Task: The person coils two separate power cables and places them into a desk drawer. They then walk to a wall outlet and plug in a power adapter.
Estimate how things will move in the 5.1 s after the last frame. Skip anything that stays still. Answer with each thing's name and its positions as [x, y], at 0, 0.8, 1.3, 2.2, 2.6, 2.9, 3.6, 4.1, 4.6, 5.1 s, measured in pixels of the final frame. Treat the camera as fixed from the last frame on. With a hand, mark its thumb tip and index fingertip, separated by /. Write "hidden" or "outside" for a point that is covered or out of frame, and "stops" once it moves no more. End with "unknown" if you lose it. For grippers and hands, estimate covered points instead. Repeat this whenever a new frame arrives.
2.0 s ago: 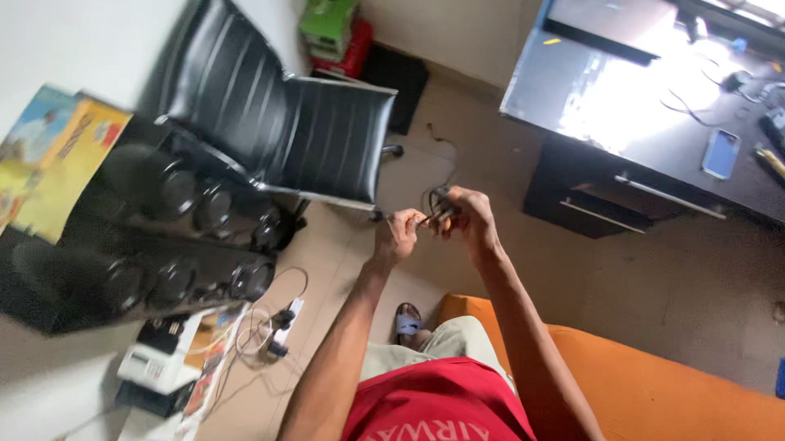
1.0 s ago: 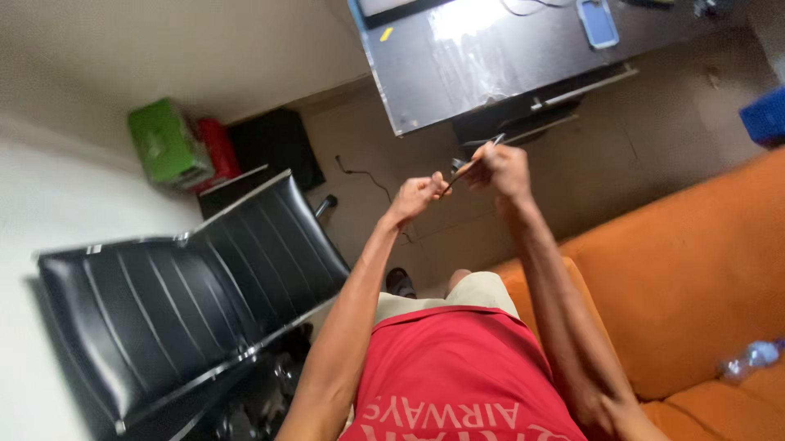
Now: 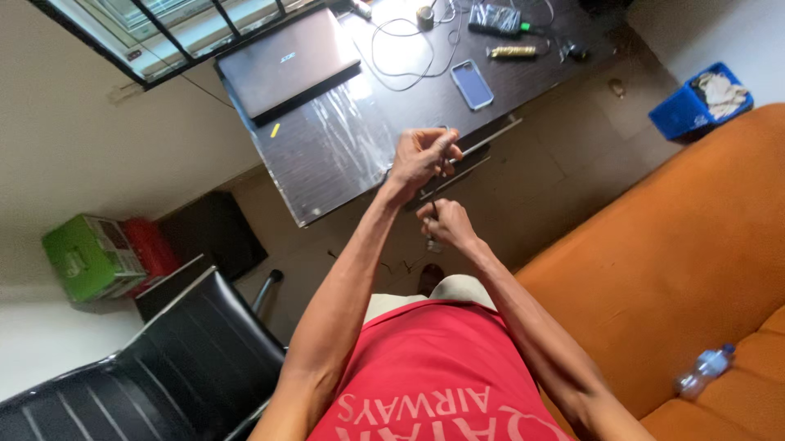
black power cord with three-pin plug: [433, 200] [427, 112] [419, 80] [432, 65] [463, 96] [468, 92] [454, 79] [445, 55] [453, 75] [393, 60]
black power adapter brick with thin cable: [359, 223] [400, 125] [396, 60] [403, 80] [394, 88] [398, 81] [354, 123] [394, 118] [392, 94] [392, 94]
left hand: [451, 135]/[457, 146] [398, 133]/[398, 114] [387, 57]/[380, 15] [398, 52]/[400, 60] [386, 60]/[387, 66] [385, 56]/[388, 63] [337, 99]/[347, 107] [388, 118]/[387, 127] [416, 111]/[421, 117] [389, 43]/[403, 50]
right hand: [427, 219]/[420, 216] [441, 100]/[445, 123] [418, 65]/[414, 86] [426, 60]/[445, 81] [425, 64]/[445, 83] [427, 58]/[447, 77] [407, 37]/[423, 56] [421, 12]/[426, 21] outside [427, 93]/[419, 95]

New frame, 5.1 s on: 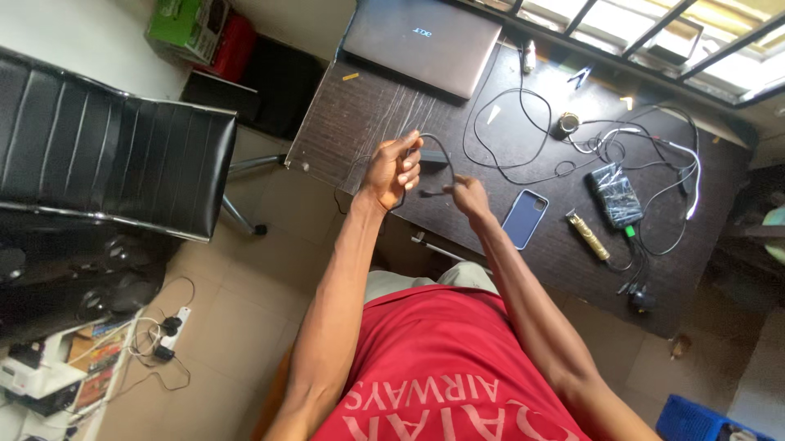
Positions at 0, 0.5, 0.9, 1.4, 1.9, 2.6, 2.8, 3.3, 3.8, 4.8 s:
black power cord with three-pin plug: [432, 141] [408, 164] [405, 199] [398, 232] [390, 186] [401, 135] [394, 205] [423, 218] [446, 193] [365, 216]
left hand: [412, 132]/[420, 147] [400, 139]/[410, 146] [397, 188]/[396, 183] [378, 184]/[384, 208] [338, 155]/[351, 171] [378, 170]/[380, 164] [383, 200]/[405, 200] [405, 216]/[400, 239] [388, 198]/[375, 226] [371, 159]/[374, 181]
right hand: [448, 186]/[446, 180] [412, 200]/[441, 138] [417, 174]/[404, 159] [405, 199]/[403, 211] [408, 227]/[409, 224] [393, 205]/[392, 213] [407, 189]/[401, 193] [472, 219]/[475, 214] [504, 173]/[493, 180] [376, 241]/[380, 237]

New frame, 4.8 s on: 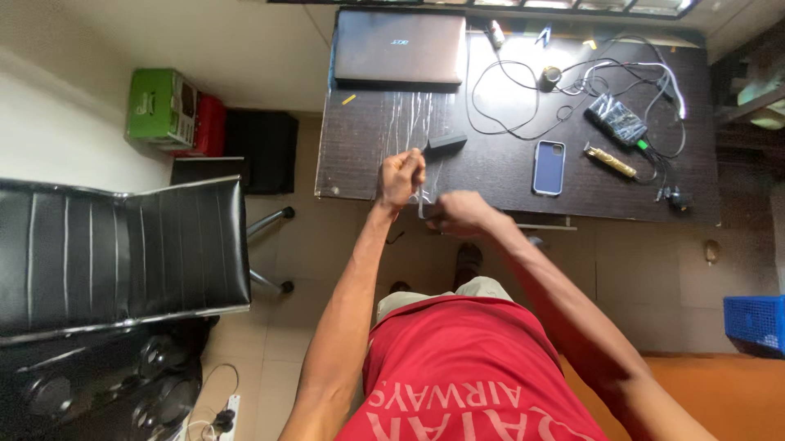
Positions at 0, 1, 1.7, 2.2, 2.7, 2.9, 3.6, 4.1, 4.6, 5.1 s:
black power cord with three-pin plug: [422, 206] [441, 180] [399, 167] [445, 184] [452, 186] [455, 186] [435, 179] [420, 180] [395, 165] [421, 185]
left hand: [415, 150]/[422, 170] [421, 154]/[425, 169] [403, 152]/[412, 150] [426, 159]/[439, 184] [447, 171]/[447, 188] [434, 166]/[440, 180] [403, 154]/[434, 172] [395, 156]/[413, 172] [369, 148]/[383, 153] [417, 157]/[426, 164]
right hand: [439, 226]/[439, 223] [456, 139]/[464, 157] [444, 198]/[448, 195] [475, 119]/[474, 147] [495, 112]/[491, 137] [494, 122]/[485, 139] [441, 184]/[435, 187] [475, 159]/[466, 164] [485, 169]/[488, 170] [435, 206]/[435, 207]

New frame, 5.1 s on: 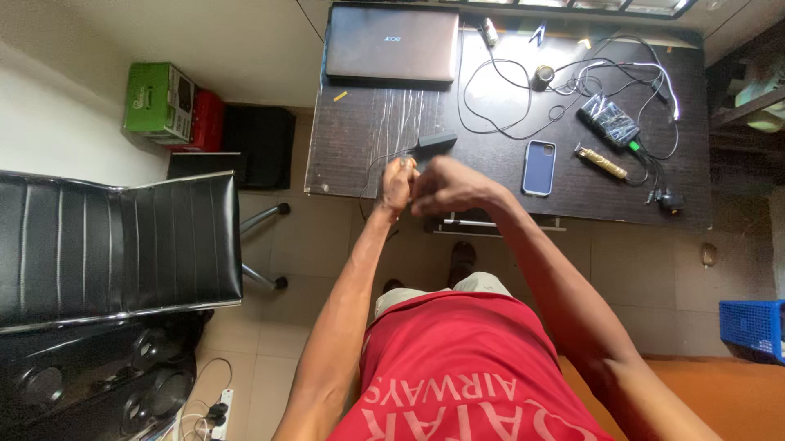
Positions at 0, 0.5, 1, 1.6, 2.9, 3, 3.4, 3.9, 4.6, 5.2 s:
black power cord with three-pin plug: [411, 184] [425, 189] [429, 199] [424, 190] [446, 164] [447, 165] [435, 174] [431, 181] [426, 177] [432, 181]
left hand: [409, 156]/[418, 162] [409, 163]/[415, 182] [416, 171]/[438, 178] [424, 172]/[429, 194] [378, 177]/[423, 163] [400, 183]/[421, 158] [428, 175]/[417, 161] [428, 176]/[422, 164] [411, 170]/[407, 164] [425, 178]/[417, 167]
right hand: [423, 206]/[424, 206] [434, 164]/[432, 160] [439, 155]/[430, 170] [436, 194]/[421, 169] [457, 161]/[456, 152] [456, 164]/[456, 155] [447, 177]/[451, 169] [440, 177]/[439, 170] [438, 201]/[431, 191] [463, 171]/[447, 170]

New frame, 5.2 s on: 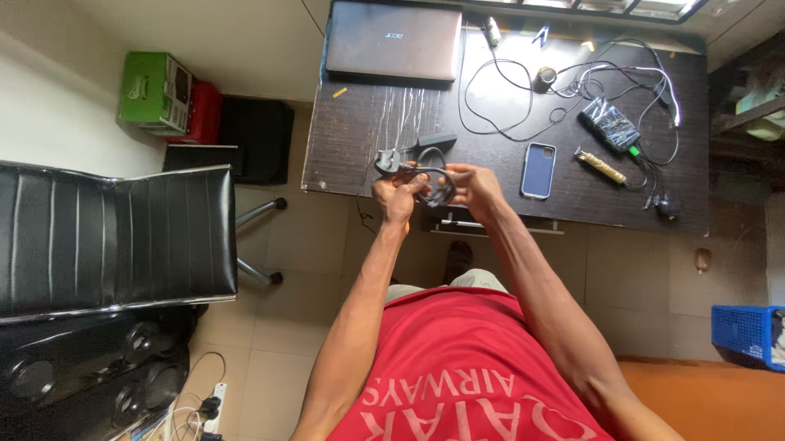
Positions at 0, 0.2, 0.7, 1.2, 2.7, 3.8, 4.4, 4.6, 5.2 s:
black power cord with three-pin plug: [430, 179] [421, 175] [385, 166] [396, 175] [414, 195] [499, 232] [538, 266] [499, 284] [455, 286]
left hand: [423, 176]/[416, 164] [416, 172]/[408, 162] [371, 156]/[365, 150] [387, 170]/[380, 161] [401, 195]/[394, 189] [486, 222]/[493, 203] [526, 251]/[526, 241] [488, 275]/[487, 266] [448, 284]/[446, 278]
right hand: [462, 170]/[446, 168] [447, 164]/[434, 175] [427, 188]/[424, 191] [425, 207]/[426, 202] [428, 199]/[423, 181] [513, 226]/[504, 221] [549, 246]/[534, 254] [514, 254]/[503, 266] [451, 252]/[451, 221]

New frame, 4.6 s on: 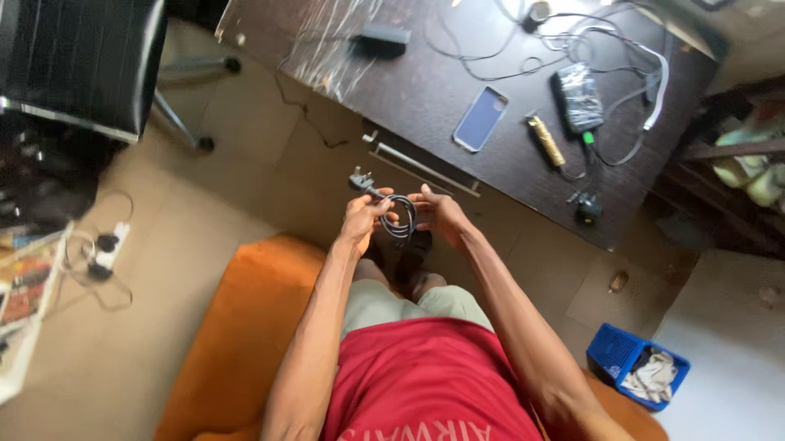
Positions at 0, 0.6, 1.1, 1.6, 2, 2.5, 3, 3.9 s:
black power cord with three-pin plug: [396, 216] [367, 211] [362, 212] [374, 224] [415, 213] hidden hidden hidden
dark desk drawer with silver handle: [411, 168] [406, 152] [407, 167] [384, 181] [384, 181] [396, 188] [401, 184] [417, 163]
left hand: [387, 202]/[390, 193] [361, 207]/[362, 201] [356, 208]/[357, 202] [371, 218]/[372, 211] [387, 234]/[379, 236] [385, 231]/[380, 232] [372, 232]/[371, 231] [380, 180]/[382, 175]
right hand: [423, 190]/[409, 201] [388, 183]/[400, 152] [385, 193]/[403, 169] [377, 220]/[374, 220] [424, 211]/[421, 211] [414, 228]/[399, 247] [435, 215]/[413, 231] [394, 180]/[389, 180]

